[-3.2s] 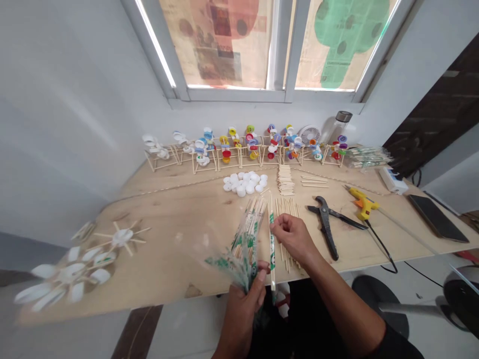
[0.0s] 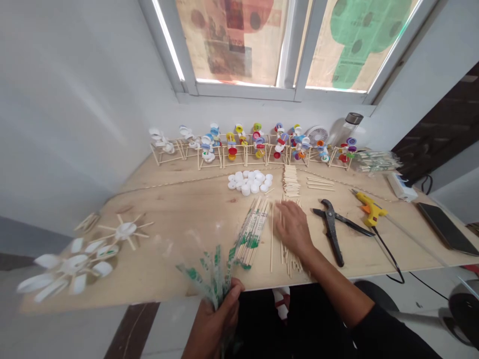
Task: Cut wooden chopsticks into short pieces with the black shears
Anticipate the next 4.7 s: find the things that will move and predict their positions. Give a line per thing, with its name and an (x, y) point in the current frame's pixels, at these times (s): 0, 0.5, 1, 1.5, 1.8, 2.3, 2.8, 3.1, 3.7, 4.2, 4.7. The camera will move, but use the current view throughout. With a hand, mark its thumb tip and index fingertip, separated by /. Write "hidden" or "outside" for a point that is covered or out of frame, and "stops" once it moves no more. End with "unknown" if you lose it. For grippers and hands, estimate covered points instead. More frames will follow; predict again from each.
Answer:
bunch of clear green-printed wrappers: (213, 279) (215, 278) (200, 270) (248, 222) (255, 226) (224, 230) (221, 257) (260, 275) (272, 317) (268, 326) (273, 320)
pile of bare wooden chopsticks: (293, 244) (301, 241) (311, 236) stops
pile of wrapped chopsticks: (251, 233) (251, 233) (251, 233) (255, 237) (265, 244) (265, 236) stops
pair of wooden chopsticks: hidden hidden hidden hidden hidden (277, 239) (287, 244) (288, 289) (311, 311) (304, 325) (308, 312)
left hand: (241, 285)/(237, 292) (244, 283)/(239, 295) (232, 272)/(232, 276) (248, 234)/(249, 236) (259, 238)/(263, 238) (246, 237)/(251, 239) (251, 257)/(254, 255) (281, 288)/(276, 272) (306, 342)/(306, 341) (299, 356)/(297, 355) (301, 341)/(300, 338)
right hand: (279, 221)/(277, 206) (293, 235)/(285, 225) (292, 236)/(283, 224) (266, 244)/(260, 229) (275, 250)/(270, 236) (274, 240)/(278, 236) (286, 233)/(286, 219) (283, 265)/(283, 247) (318, 260)/(303, 257) (305, 297)/(287, 314) (318, 278)/(309, 285)

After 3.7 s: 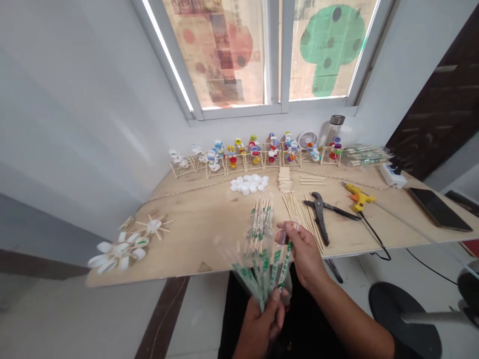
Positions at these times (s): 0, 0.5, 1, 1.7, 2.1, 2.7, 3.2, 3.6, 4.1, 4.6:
bunch of clear green-printed wrappers: (257, 274) (254, 281) (261, 281) (243, 280) (230, 271) (230, 261) (231, 253) (232, 251) (236, 249) (238, 242)
pair of wooden chopsticks: (284, 266) (280, 278) (286, 271) (310, 207) (294, 218) hidden hidden hidden hidden hidden
pair of wooden chopsticks: hidden hidden hidden (269, 226) (269, 226) (268, 227) (271, 227) (280, 227) (285, 226) (278, 226)
left hand: (280, 287)/(286, 294) (275, 298)/(279, 306) (280, 292)/(285, 298) (255, 292)/(260, 303) (245, 278)/(251, 289) (247, 268)/(252, 279) (250, 260)/(254, 269) (250, 257)/(256, 268) (254, 257)/(260, 269) (257, 244)/(261, 249)
right hand: (287, 226)/(280, 228) (278, 253)/(267, 269) (290, 242)/(286, 249) (307, 177)/(305, 182) (286, 195)/(289, 201) (273, 213)/(275, 217) (271, 214)/(276, 216) (278, 213)/(281, 215) (282, 212)/(285, 213) (274, 204)/(278, 212)

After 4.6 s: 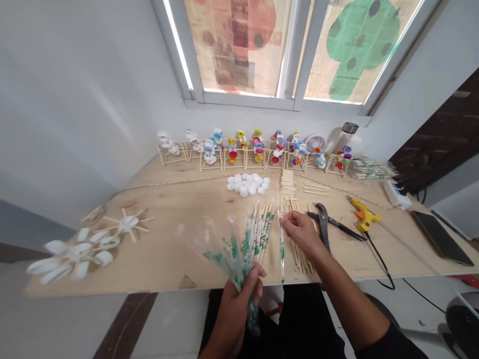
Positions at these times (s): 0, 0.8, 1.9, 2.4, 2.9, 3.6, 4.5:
bunch of clear green-printed wrappers: (236, 263) (251, 266) hidden (202, 297) (209, 290) (213, 290) (220, 278)
pair of wooden chopsticks: (282, 244) (276, 261) (316, 235) (295, 233) hidden hidden hidden
pair of wooden chopsticks: hidden hidden (266, 237) (266, 237) (266, 237) (270, 240) (279, 241)
left hand: (260, 269)/(263, 273) (274, 276)/(274, 308) unknown
right hand: (281, 218)/(284, 228) (278, 239)/(273, 256) (332, 199)/(325, 206) (289, 204)/(291, 212) (273, 221)/(276, 223) (274, 218)/(277, 221) (276, 215)/(279, 223)

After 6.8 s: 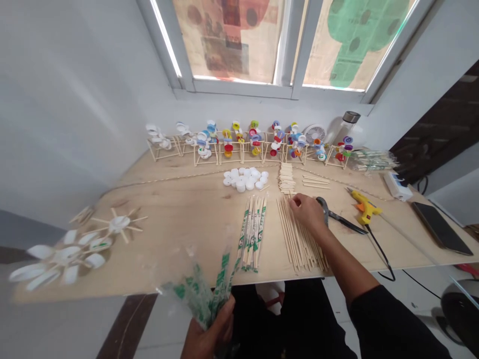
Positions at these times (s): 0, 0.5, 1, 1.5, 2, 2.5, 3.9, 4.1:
bunch of clear green-printed wrappers: (197, 296) (200, 291) (208, 289) (237, 261) (248, 266) (242, 263) stops
pair of wooden chopsticks: (260, 234) (259, 234) (271, 234) (267, 266) (279, 259) (273, 255) (270, 276) (271, 278)
right hand: (292, 201)/(293, 207) (262, 216)/(267, 215) (269, 214)/(270, 219) (271, 242)/(272, 249) (287, 228)/(283, 244) (274, 249)/(271, 261) (280, 237)/(278, 256) (279, 241)/(277, 260)

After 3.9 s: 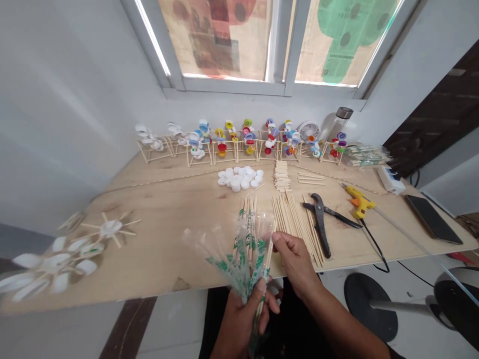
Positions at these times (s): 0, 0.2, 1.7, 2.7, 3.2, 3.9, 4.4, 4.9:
bunch of clear green-printed wrappers: (238, 265) (238, 265) (195, 292) (219, 270) (239, 266) (244, 266) (240, 278) (189, 282)
pair of wooden chopsticks: (265, 274) (266, 276) (288, 227) hidden hidden hidden hidden hidden
pair of wooden chopsticks: (254, 235) (254, 235) (254, 235) (256, 248) (268, 252) (274, 255) (290, 233) (280, 228)
left hand: (268, 279)/(276, 285) (269, 281)/(276, 304) (227, 301)/(220, 296) (249, 269)/(255, 268) (265, 278)/(270, 288) (269, 282)/(272, 297) (254, 300)/(256, 306) (216, 290)/(216, 291)
right hand: (274, 234)/(273, 254) (274, 239)/(272, 258) (281, 202)/(279, 203) (257, 229)/(261, 237) (275, 217)/(271, 229) (281, 226)/(277, 237) (310, 196)/(306, 200) (274, 199)/(276, 206)

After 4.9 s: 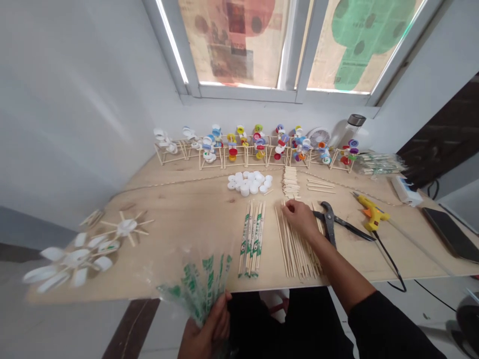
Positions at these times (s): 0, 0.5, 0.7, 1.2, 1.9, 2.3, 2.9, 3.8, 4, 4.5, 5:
bunch of clear green-printed wrappers: (198, 287) (199, 285) (203, 285) (210, 283) (218, 278) (220, 278) (242, 265) (246, 272) (248, 272) (254, 272) (206, 293)
pair of wooden chopsticks: (260, 239) (259, 240) (260, 239) (264, 239) (272, 236) (281, 241) (272, 263) (271, 267) (272, 258) (276, 261) (303, 227)
left hand: (224, 297)/(224, 298) (226, 295)/(226, 298) (230, 298)/(231, 300) (237, 299)/(236, 302) (246, 297)/(246, 301) (249, 295)/(248, 300) (273, 275)/(279, 287) (275, 283)/(273, 308) unknown
right hand: (283, 207)/(285, 213) (261, 220)/(266, 218) (264, 219)/(268, 216) (263, 219)/(269, 217) (271, 217)/(274, 212) (276, 218)/(273, 211) (273, 244)/(272, 231) (273, 249)/(268, 271) (272, 253)/(267, 265) (286, 233)/(284, 244) (313, 193)/(310, 198)

